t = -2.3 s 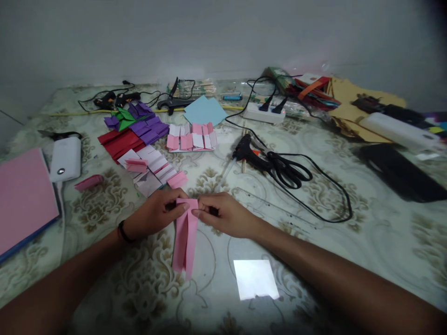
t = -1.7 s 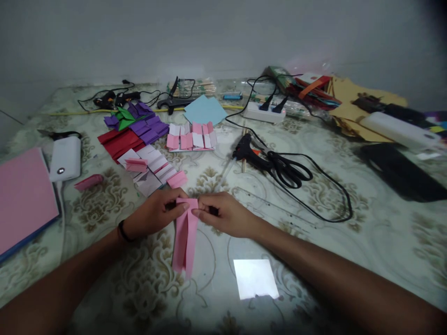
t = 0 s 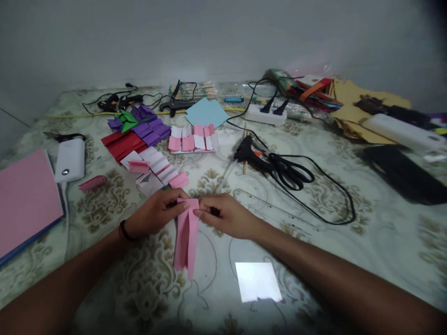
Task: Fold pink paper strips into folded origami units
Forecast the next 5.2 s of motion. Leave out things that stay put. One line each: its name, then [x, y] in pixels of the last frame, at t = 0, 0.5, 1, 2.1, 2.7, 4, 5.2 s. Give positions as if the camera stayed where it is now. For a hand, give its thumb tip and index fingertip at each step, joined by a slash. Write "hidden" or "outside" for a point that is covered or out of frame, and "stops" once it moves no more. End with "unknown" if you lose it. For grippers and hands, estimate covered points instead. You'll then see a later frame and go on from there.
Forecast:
folded pink paper strip: [187, 235] [189, 234] [191, 231] [188, 222] [190, 222] [189, 215] [191, 217]
left hand: [190, 204]/[188, 209] [190, 206]/[187, 211] [190, 208]/[180, 213] unknown

